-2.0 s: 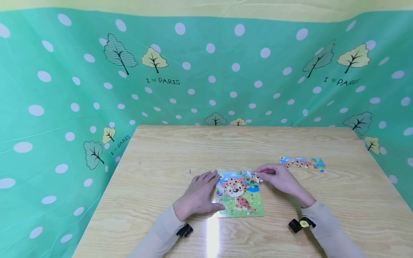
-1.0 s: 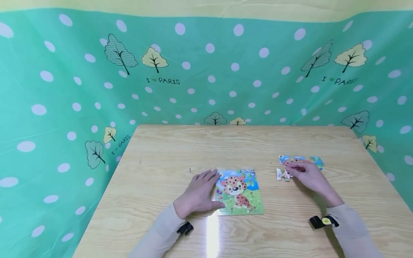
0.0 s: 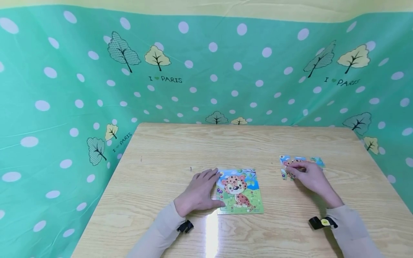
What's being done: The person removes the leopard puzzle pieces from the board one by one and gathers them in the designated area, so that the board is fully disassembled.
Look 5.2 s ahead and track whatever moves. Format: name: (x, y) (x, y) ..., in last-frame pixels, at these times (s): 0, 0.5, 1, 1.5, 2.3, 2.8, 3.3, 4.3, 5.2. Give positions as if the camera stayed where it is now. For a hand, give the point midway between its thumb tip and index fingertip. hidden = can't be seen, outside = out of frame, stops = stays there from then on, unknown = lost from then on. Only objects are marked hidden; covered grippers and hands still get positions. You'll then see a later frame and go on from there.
right hand: (286, 169) (265, 176) (246, 187) (236, 189) (234, 190) (235, 190) (235, 190) (235, 182) (240, 177)

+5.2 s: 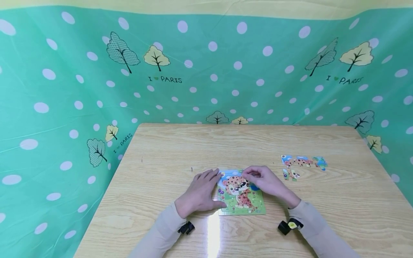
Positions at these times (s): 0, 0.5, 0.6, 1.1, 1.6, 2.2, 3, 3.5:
puzzle piece with leopard's nose: (244, 188) (250, 185) (253, 184) (257, 182) (268, 180) (282, 177) (299, 177) (309, 177)
right hand: (241, 177) (248, 174) (249, 174) (254, 173) (266, 169) (280, 166) (300, 165) (308, 164)

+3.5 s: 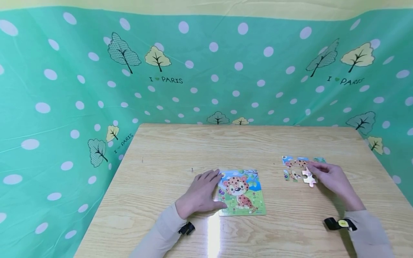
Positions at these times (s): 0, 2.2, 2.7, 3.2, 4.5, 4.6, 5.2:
right hand: (309, 165) (267, 174) (258, 178) (244, 190) stops

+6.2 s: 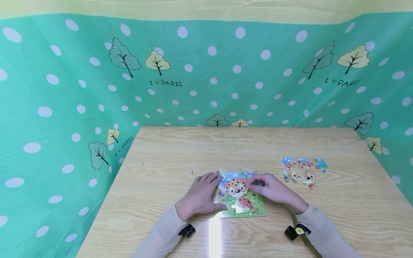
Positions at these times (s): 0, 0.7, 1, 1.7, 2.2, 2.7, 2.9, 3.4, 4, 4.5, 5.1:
blue and green puzzle piece: (257, 186) (258, 189) (263, 186) (280, 181) (288, 179) (300, 178) (303, 177) (317, 178) (325, 178) stops
right hand: (246, 189) (252, 185) (258, 181) (276, 175) (284, 172) (295, 169) (299, 169) (316, 169) (328, 171) (332, 172) (308, 171)

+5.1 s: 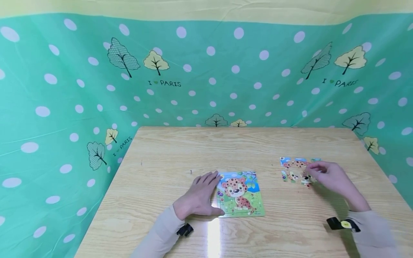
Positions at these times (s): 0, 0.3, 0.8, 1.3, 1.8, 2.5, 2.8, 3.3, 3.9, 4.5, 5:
green corner puzzle piece: (228, 206) (228, 206) (228, 206) (228, 206) (228, 206) (228, 206) (228, 206) (228, 202) (228, 202) (230, 200) (239, 196)
right hand: (306, 170) (289, 173) (270, 177) (251, 185) (235, 193) (223, 203) (223, 205) (224, 206) (224, 205) (226, 197) (237, 190)

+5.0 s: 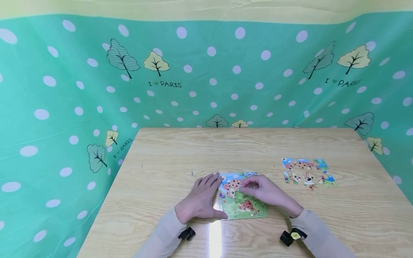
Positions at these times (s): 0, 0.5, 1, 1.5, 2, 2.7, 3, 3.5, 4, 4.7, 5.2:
green corner puzzle piece: (241, 198) (253, 195) (265, 192) (280, 190) (292, 193) (297, 196) (295, 193) stops
right hand: (238, 192) (249, 188) (262, 183) (277, 182) (289, 184) (294, 186) (293, 183) (277, 185) (257, 194) (240, 206) (239, 208)

